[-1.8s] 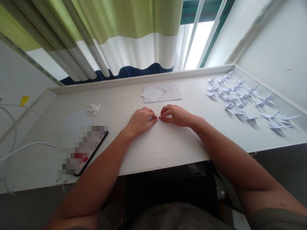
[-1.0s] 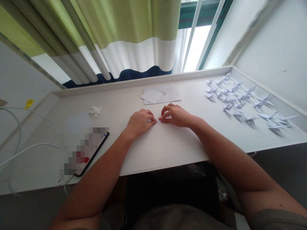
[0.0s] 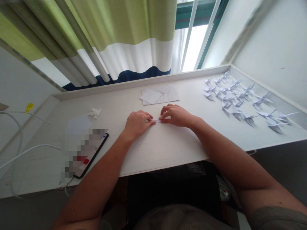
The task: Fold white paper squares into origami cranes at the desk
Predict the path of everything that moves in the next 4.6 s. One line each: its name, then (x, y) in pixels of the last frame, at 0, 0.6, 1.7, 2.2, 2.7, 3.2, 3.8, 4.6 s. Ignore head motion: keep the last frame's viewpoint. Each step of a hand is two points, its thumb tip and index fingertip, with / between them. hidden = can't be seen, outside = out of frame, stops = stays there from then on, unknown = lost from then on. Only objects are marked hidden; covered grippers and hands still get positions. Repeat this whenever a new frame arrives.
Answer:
partly folded white paper crane: (157, 121) (157, 118) (157, 113) (157, 112) (155, 112) (156, 113) (156, 114) (153, 108)
left hand: (155, 122)/(152, 125) (155, 121)/(151, 120) (161, 114)/(157, 118) (159, 112)/(157, 117) (158, 113)/(150, 110) (159, 114)/(153, 109) (161, 118)/(155, 112) (156, 111)/(150, 114)
right hand: (161, 121)/(159, 122) (161, 120)/(159, 118) (158, 114)/(156, 105) (156, 113)/(163, 116) (155, 113)/(160, 116) (155, 113)/(161, 117) (156, 114)/(161, 119) (152, 117)/(157, 116)

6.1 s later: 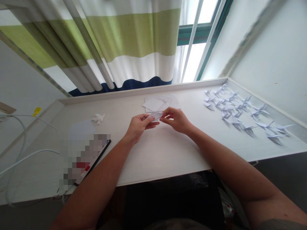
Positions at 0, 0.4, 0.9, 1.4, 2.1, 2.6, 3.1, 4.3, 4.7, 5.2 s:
right hand: (159, 119)/(164, 118) (160, 119)/(160, 120) (161, 120)/(161, 122) (159, 120)/(162, 114) (158, 119)/(162, 114) (159, 121)/(163, 112) (160, 121)/(160, 113) (160, 118)/(164, 113) (160, 118)/(160, 120) (160, 120)/(159, 123)

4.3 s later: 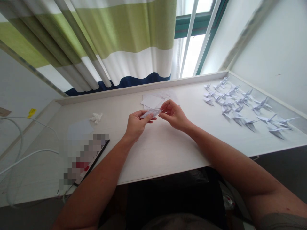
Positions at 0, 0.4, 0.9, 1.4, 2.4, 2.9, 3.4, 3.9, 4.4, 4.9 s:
partly folded white paper crane: (152, 113) (151, 114) (151, 116) (151, 114) (151, 116) (151, 116) (152, 117) (152, 119) (156, 117) (156, 119)
left hand: (157, 113)/(154, 112) (157, 114)/(153, 113) (157, 114)/(154, 114) (157, 113)/(152, 113) (157, 119)/(153, 113) (158, 117)/(156, 114) (159, 118)/(156, 114) (158, 120)/(151, 117) stops
right hand: (158, 115)/(162, 110) (158, 115)/(158, 117) (158, 117)/(157, 120) (156, 115)/(158, 113) (154, 118)/(156, 117) (154, 118)/(156, 116) (156, 119)/(156, 118) (156, 118)/(157, 119) (156, 119)/(161, 123) (157, 120)/(162, 122)

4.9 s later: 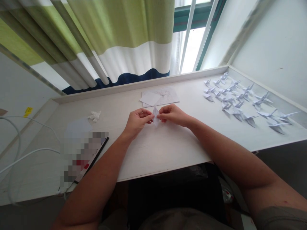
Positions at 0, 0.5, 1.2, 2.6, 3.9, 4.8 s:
partly folded white paper crane: (155, 116) (155, 121) (154, 122) stops
left hand: (156, 116)/(152, 116) (153, 121)/(152, 122) (151, 121)/(152, 123) (154, 124)/(156, 126) (151, 125)/(154, 126) (151, 125)/(155, 126)
right hand: (156, 117)/(161, 119) (159, 120)/(155, 115) (157, 122)/(153, 123) (158, 122)/(154, 122) (157, 122)/(155, 123) (157, 123)/(152, 124)

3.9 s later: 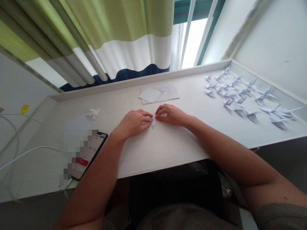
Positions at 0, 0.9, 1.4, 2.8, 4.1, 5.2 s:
left hand: (151, 122)/(154, 123) (151, 122)/(155, 123) (153, 119)/(154, 118) (153, 120)/(152, 116) (157, 115)/(156, 121) unknown
right hand: (157, 119)/(155, 120) (156, 119)/(152, 121) (156, 119)/(151, 121) (156, 119)/(151, 121) (156, 108)/(156, 106) (155, 107)/(157, 109)

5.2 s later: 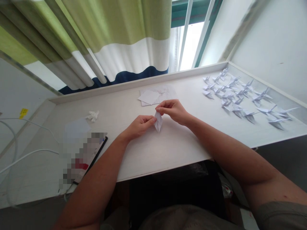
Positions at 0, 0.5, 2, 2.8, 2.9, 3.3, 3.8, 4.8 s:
right hand: (155, 109)/(157, 111) (154, 119)/(157, 117) (156, 122)/(155, 123) (157, 119)/(157, 122) (158, 119)/(159, 121) (158, 119)/(160, 120) (157, 119)/(160, 120) (157, 120)/(155, 118)

